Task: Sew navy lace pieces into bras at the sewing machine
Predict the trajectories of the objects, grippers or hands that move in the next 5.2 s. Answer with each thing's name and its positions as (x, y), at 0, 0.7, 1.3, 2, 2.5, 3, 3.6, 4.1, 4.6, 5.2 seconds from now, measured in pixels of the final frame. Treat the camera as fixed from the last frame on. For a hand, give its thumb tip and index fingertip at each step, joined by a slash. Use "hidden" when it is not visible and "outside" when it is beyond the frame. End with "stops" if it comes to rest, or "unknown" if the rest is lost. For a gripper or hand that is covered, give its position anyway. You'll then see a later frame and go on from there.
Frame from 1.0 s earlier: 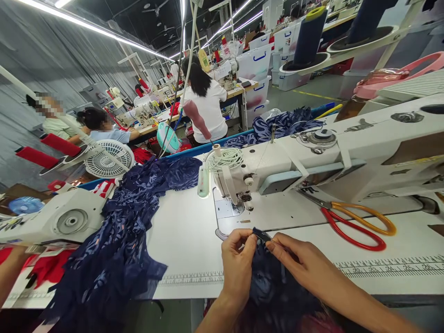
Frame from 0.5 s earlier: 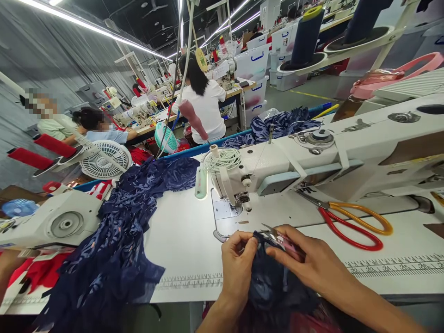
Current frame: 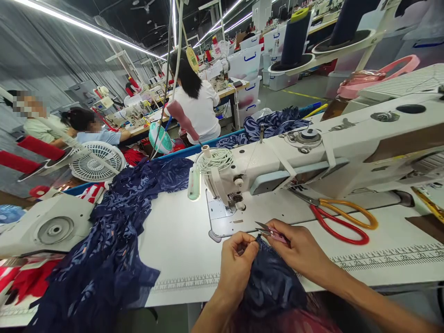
navy lace cup piece: (272, 279) (265, 278) (265, 278) (269, 278) (264, 274) (250, 276) (190, 229) (191, 203) stops
pink thread snips: (275, 235) (272, 245) (269, 244) (269, 244) (276, 212) (292, 205) stops
left hand: (260, 242)/(257, 249) (255, 236)/(256, 239) (253, 237)/(255, 238) (253, 239)/(257, 239) (249, 234)/(250, 238) (236, 237)/(241, 239) (220, 236)/(229, 225) (217, 211)/(223, 211) (216, 222)/(229, 215) (220, 219)/(226, 220)
right hand: (267, 234)/(271, 240) (266, 245)/(277, 257) (265, 245)/(282, 263) (262, 241)/(277, 263) (275, 213)/(282, 216) (257, 216)/(255, 221) (243, 233)/(236, 237) (247, 215)/(235, 224) (250, 216)/(238, 227) (238, 213)/(237, 220)

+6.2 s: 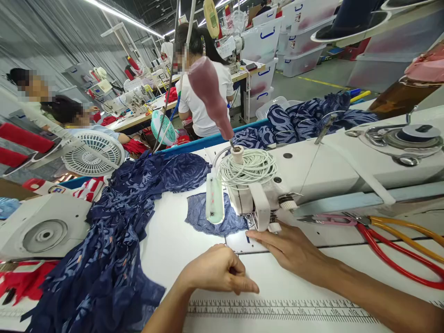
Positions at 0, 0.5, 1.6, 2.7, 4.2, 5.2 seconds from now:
left hand: (261, 292)/(240, 295) (255, 270)/(242, 277) (249, 232)/(244, 242) (249, 234)/(248, 244) (239, 225)/(241, 228) (237, 220)/(238, 229)
right hand: (266, 234)/(249, 234) (264, 239)/(255, 243) (253, 237)/(244, 235) (252, 234)/(252, 241) (265, 234)/(248, 227) (266, 231)/(256, 232)

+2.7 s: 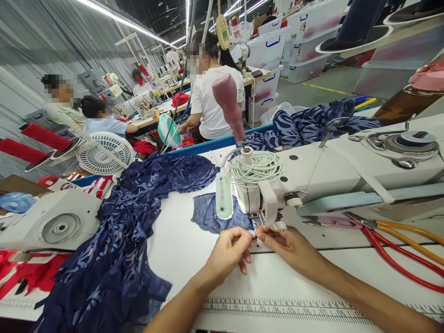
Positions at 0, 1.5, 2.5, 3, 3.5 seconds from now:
left hand: (256, 232)/(253, 243) (244, 225)/(246, 228) (242, 221)/(243, 230) (236, 229)/(252, 228) (237, 230)/(251, 229)
right hand: (258, 233)/(258, 241) (270, 235)/(253, 227) (271, 231)/(261, 233) (270, 230)/(255, 226) (272, 229)/(258, 228)

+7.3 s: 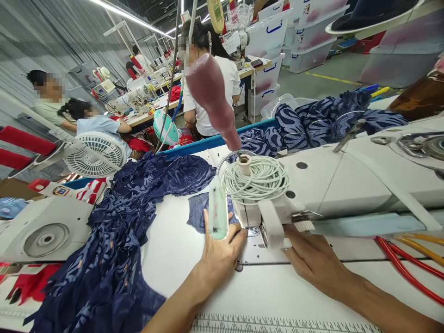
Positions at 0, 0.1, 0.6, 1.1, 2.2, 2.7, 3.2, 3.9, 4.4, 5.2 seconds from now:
navy lace cup piece: (201, 211) (200, 210) (199, 211) (218, 256) (234, 301) (186, 217) (179, 222) (220, 297) (219, 303) (220, 302)
dark navy mesh piece: (190, 175) (190, 175) (190, 175) (190, 175) (190, 175) (190, 175) (185, 178) outside outside outside
left hand: (229, 244)/(249, 233) (231, 241)/(248, 233) (230, 228)/(238, 227) (242, 283)/(246, 283) (229, 316)/(233, 320) (188, 179)/(185, 176) (176, 183)/(178, 188) outside (263, 328)/(262, 329) (256, 315)/(249, 310)
right hand: (289, 237)/(275, 239) (287, 238)/(278, 245) (279, 236)/(278, 246) (266, 269)/(247, 258) (250, 304)/(252, 303) (247, 267)/(250, 271) (248, 266)/(247, 266) (256, 308)/(258, 309) (265, 314)/(258, 310) (262, 319)/(260, 323)

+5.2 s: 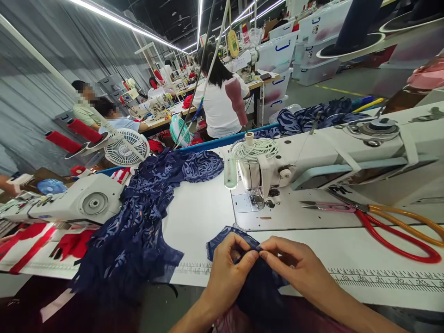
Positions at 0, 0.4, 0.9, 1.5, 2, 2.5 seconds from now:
navy lace cup piece: (230, 244) (230, 281) (242, 250) (242, 243) stops
dark navy mesh piece: (261, 294) (233, 292) (241, 257) (241, 245) (241, 240) (240, 241)
left hand: (257, 250)/(252, 251) (224, 252)/(230, 256) (252, 214)/(252, 219) (247, 209)/(249, 212) (248, 209)/(249, 214) (247, 206)/(248, 210)
right hand: (261, 250)/(260, 257) (235, 254)/(235, 261) (257, 213)/(261, 221) (265, 219)/(257, 220) (264, 217)/(254, 211) (264, 220)/(253, 215)

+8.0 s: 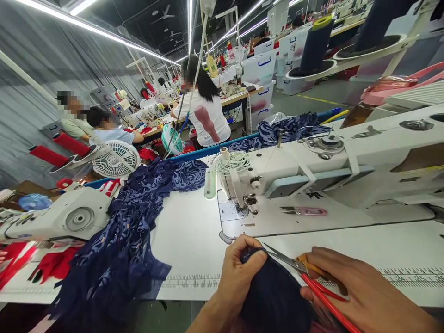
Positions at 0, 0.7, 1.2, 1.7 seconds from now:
navy lace cup piece: (272, 294) (273, 295) (264, 293) (278, 312)
dark navy mesh piece: (274, 302) (276, 302) (267, 305) (281, 323)
red and yellow scissors: (311, 277) (355, 259) (393, 242) (393, 242)
left hand: (267, 250)/(260, 254) (258, 248)/(252, 250) (252, 243)/(244, 248) (258, 270)/(257, 260)
right hand: (298, 282)/(302, 275) (335, 257)/(340, 258) (290, 279)/(290, 287) (258, 267)/(262, 273)

